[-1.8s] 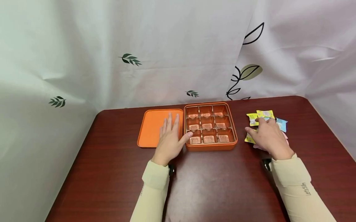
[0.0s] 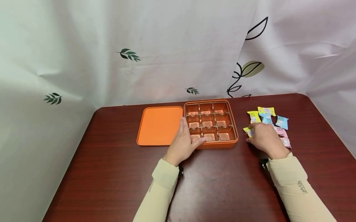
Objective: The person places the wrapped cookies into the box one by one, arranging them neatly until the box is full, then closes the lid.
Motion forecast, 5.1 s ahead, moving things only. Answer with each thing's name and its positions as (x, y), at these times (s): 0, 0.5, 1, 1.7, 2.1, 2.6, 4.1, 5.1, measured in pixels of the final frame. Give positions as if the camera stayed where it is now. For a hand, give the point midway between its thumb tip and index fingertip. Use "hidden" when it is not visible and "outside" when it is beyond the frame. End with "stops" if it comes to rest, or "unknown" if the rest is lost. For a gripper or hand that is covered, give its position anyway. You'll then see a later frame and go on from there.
yellow wrapped cookie: (249, 131) (249, 132) (249, 131) (244, 125) (241, 119) (241, 113) (225, 106) (220, 108)
right hand: (248, 134) (248, 135) (249, 133) (245, 125) (243, 119) (244, 114) (225, 108) (220, 109)

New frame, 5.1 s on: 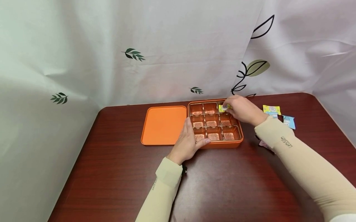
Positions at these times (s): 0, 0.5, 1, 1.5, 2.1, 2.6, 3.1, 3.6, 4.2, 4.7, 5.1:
right hand: (224, 109) (223, 110) (220, 110) (219, 109) (223, 107) (235, 103) (250, 103) (261, 101) (273, 105) (278, 109) (277, 109)

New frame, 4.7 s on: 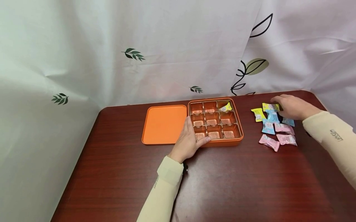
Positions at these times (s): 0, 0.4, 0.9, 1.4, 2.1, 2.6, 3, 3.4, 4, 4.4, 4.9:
yellow wrapped cookie: (271, 107) (271, 107) (270, 108) (270, 107) (270, 106) (271, 105) (270, 104) (268, 103) (262, 101) (256, 101) (251, 101)
right hand: (277, 107) (277, 107) (277, 107) (277, 107) (276, 106) (277, 105) (275, 104) (272, 103) (266, 101) (259, 100) (253, 101)

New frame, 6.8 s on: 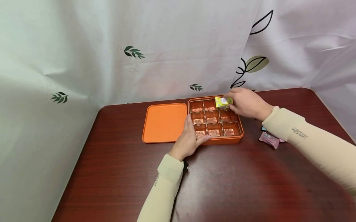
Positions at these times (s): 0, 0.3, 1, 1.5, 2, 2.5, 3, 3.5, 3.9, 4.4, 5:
yellow wrapped cookie: (224, 102) (221, 102) (216, 102) (213, 104) (210, 106) stops
right hand: (226, 101) (223, 102) (218, 101) (214, 102) (211, 104) (210, 106) (209, 107) (209, 108) (209, 107) (210, 104) (213, 102)

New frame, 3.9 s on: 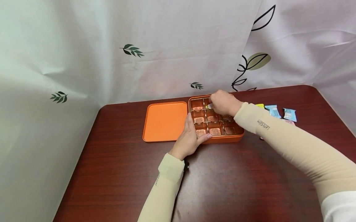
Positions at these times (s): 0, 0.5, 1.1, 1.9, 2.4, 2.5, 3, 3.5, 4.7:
right hand: (210, 106) (211, 102) (214, 101) (228, 89) (237, 91) (238, 91) (247, 95) (252, 100) (257, 109)

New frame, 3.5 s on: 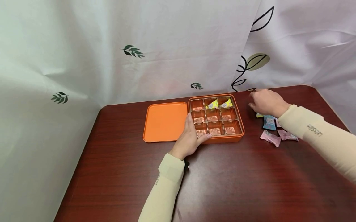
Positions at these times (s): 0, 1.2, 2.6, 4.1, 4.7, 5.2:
yellow wrapped cookie: (260, 115) (256, 111) (254, 111) (253, 106) (252, 100) (253, 97)
right hand: (252, 100) (256, 109) (256, 110) (254, 103) (254, 100) (254, 96)

